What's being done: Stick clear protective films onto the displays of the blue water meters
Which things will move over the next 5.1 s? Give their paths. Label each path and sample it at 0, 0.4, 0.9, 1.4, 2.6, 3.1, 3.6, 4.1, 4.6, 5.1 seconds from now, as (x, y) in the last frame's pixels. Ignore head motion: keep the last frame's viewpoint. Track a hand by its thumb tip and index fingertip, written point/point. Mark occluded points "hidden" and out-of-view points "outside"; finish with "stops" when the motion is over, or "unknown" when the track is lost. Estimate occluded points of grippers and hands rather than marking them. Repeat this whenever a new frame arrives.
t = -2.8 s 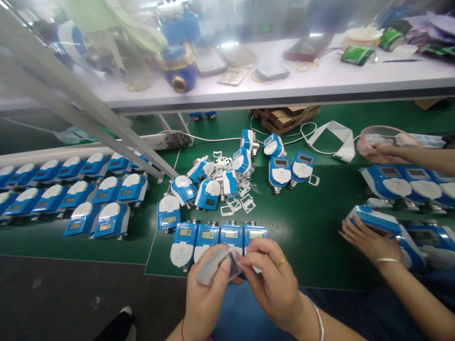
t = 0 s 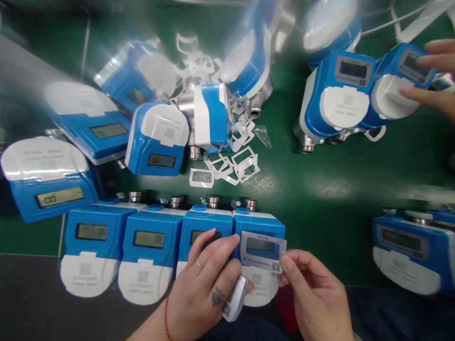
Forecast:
clear display film with grey border: (262, 252) (261, 250) (261, 250) (263, 248) (268, 244) (267, 244) (266, 244) (266, 245) (266, 247) (268, 250)
left hand: (246, 277)/(239, 268) (248, 277)/(245, 268) (248, 276)/(245, 268) (246, 274)/(246, 267) (250, 276)/(247, 269) (249, 277)/(247, 267) (249, 275)/(243, 267) (245, 277)/(247, 272) (244, 278)/(246, 274) (244, 283)/(246, 277)
right hand: (281, 258)/(281, 264) (280, 259)/(281, 263) (279, 257)/(280, 262) (280, 256)/(280, 263) (279, 247)/(282, 262) (278, 246)/(282, 262) (277, 245)/(282, 261) (277, 248)/(280, 261) stops

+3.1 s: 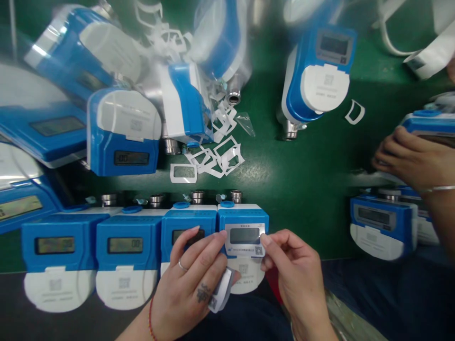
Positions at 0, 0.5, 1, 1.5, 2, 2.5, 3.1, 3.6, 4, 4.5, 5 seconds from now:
stack of clear display films: (221, 291) (221, 289) (221, 294) (221, 297) (221, 299) (220, 294) (222, 319) outside outside outside hidden
blue water meter with white lid: (244, 246) (244, 246) (244, 246) (244, 246) (244, 246) (244, 246) (242, 247) (265, 239) (309, 218) (408, 168) (408, 168)
clear display film with grey border: (245, 240) (243, 239) (244, 241) (243, 243) (245, 246) (244, 243) (244, 243) (281, 237) (359, 219) hidden hidden
left hand: (234, 269)/(231, 260) (233, 267)/(227, 260) (230, 269)/(232, 265) (229, 271)/(230, 267) (229, 275)/(230, 270) (224, 266)/(227, 266) (227, 289)/(234, 283) (191, 330)/(211, 302) (240, 325)/(243, 292) outside/(288, 331) unknown
right hand: (261, 235)/(267, 250) (261, 235)/(266, 249) (261, 238)/(264, 250) (260, 238)/(263, 247) (261, 239)/(264, 247) (260, 238)/(262, 246) (256, 236)/(259, 215) (285, 227)/(275, 213) unknown

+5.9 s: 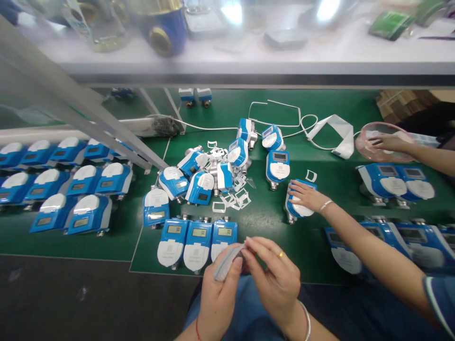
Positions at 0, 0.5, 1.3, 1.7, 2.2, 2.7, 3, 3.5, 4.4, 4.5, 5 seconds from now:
stack of clear display films: (228, 262) (217, 257) (188, 238) (202, 250) (194, 248) (176, 234) (190, 249) (230, 257) (227, 245) (226, 243) (224, 238)
blue water meter with white lid: (224, 240) (224, 240) (224, 240) (224, 240) (224, 240) (224, 240) (224, 240) (242, 247) (244, 248) (244, 247) (240, 246)
clear display film with grey border: hidden hidden hidden hidden hidden hidden hidden (237, 252) (254, 242) (250, 242) (244, 245)
white film backing frame: hidden hidden hidden (218, 249) (220, 249) (230, 247) (264, 200) stops
left hand: (239, 258)/(247, 247) (229, 253)/(236, 241) (180, 226)/(192, 227) (195, 236)/(209, 239) (185, 246)/(202, 236) (167, 229)/(179, 225) (199, 248)/(195, 238) (239, 263)/(235, 249) (236, 241)/(233, 238) (233, 238)/(232, 235) (229, 234)/(230, 229)
right hand: (249, 252)/(244, 244) (237, 245)/(233, 245) (228, 214)/(229, 216) (221, 241)/(222, 246) (222, 238)/(223, 242) (229, 227)/(231, 229) (232, 223)/(241, 213) (245, 244)/(247, 237) (262, 240)/(264, 244) (258, 240)/(259, 244) (253, 244)/(254, 247)

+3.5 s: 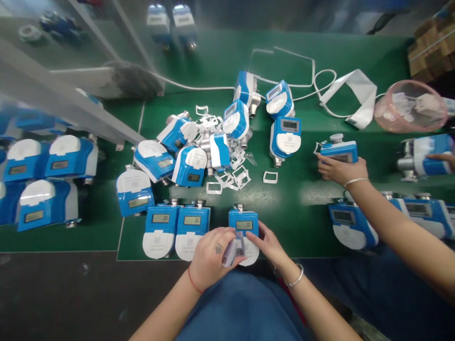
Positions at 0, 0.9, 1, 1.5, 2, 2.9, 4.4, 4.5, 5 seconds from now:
stack of clear display films: (231, 251) (226, 233) (225, 231) (222, 226) stops
clear display film with grey border: (240, 245) (258, 228) (253, 228) (246, 231) (245, 231) (244, 230) stops
left hand: (242, 257)/(237, 242) (236, 228)/(232, 225) (233, 225)/(231, 222) (228, 221)/(229, 215) (227, 221)/(228, 217) (227, 221)/(228, 217) (231, 222)/(229, 216) stops
right hand: (248, 232)/(249, 222) (268, 227)/(268, 230) (263, 227)/(263, 230) (256, 231)/(257, 233) (255, 230)/(256, 233) (254, 229)/(255, 231) (251, 225)/(254, 231) stops

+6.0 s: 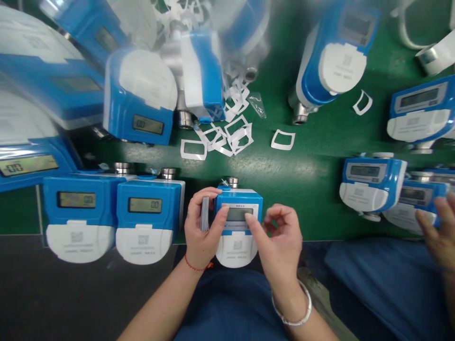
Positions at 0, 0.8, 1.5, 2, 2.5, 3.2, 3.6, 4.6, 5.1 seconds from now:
stack of clear display films: (205, 213) (203, 210) (204, 230) (207, 231) (209, 233) (294, 133) (178, 284) (158, 224) (103, 249)
blue water meter with white lid: (238, 227) (238, 241) (238, 241) (240, 248) (244, 242) (362, 137) (416, 66) stops
blue water meter with white lid: (147, 220) (147, 220) (147, 220) (147, 220) (147, 220) (147, 220) (147, 220) (237, 228) (243, 278)
blue water meter with white lid: (80, 217) (80, 217) (80, 217) (80, 217) (80, 217) (80, 217) (80, 217) (168, 246) hidden
clear display film with grey border: (240, 217) (240, 231) (243, 232) (247, 244) (250, 232) (397, 113) outside stops
left hand: (223, 207)/(217, 199) (224, 208)/(216, 199) (231, 239)/(215, 211) (232, 239)/(218, 212) (233, 245)/(219, 210) (306, 140)/(300, 135) (203, 271)/(198, 249) (172, 218)/(168, 215) (107, 239)/(133, 217)
right hand: (246, 213)/(263, 208) (248, 203)/(249, 180) (245, 220)/(262, 178) (247, 238)/(243, 239) outside (365, 140)/(353, 138) (379, 116)/(358, 112) (255, 214)/(255, 194) (204, 233)/(202, 210)

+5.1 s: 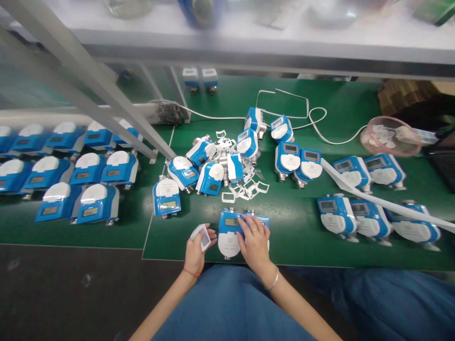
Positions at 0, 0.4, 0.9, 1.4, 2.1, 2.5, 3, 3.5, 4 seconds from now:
stack of clear display films: (201, 237) (214, 243) (214, 254) (211, 259) (208, 261) (206, 261) (202, 254) (181, 240) (191, 230)
blue water meter with white lid: (257, 230) (247, 234) stops
white film backing frame: hidden hidden hidden hidden hidden hidden hidden (190, 254) (238, 192)
left hand: (207, 229)/(209, 226) (223, 239)/(227, 232) (225, 252)/(230, 239) (222, 256)/(227, 243) (222, 256)/(229, 242) (221, 255)/(229, 243) (216, 250)/(224, 240) (170, 228)/(196, 231) (206, 237)/(197, 224)
right hand: (240, 232)/(239, 221) (237, 235)/(233, 225) (235, 249)/(226, 244) (233, 258)/(224, 249) (233, 256)/(229, 247) (233, 255)/(223, 248) (225, 250)/(218, 253) (203, 288)/(192, 295) (235, 190)/(235, 190)

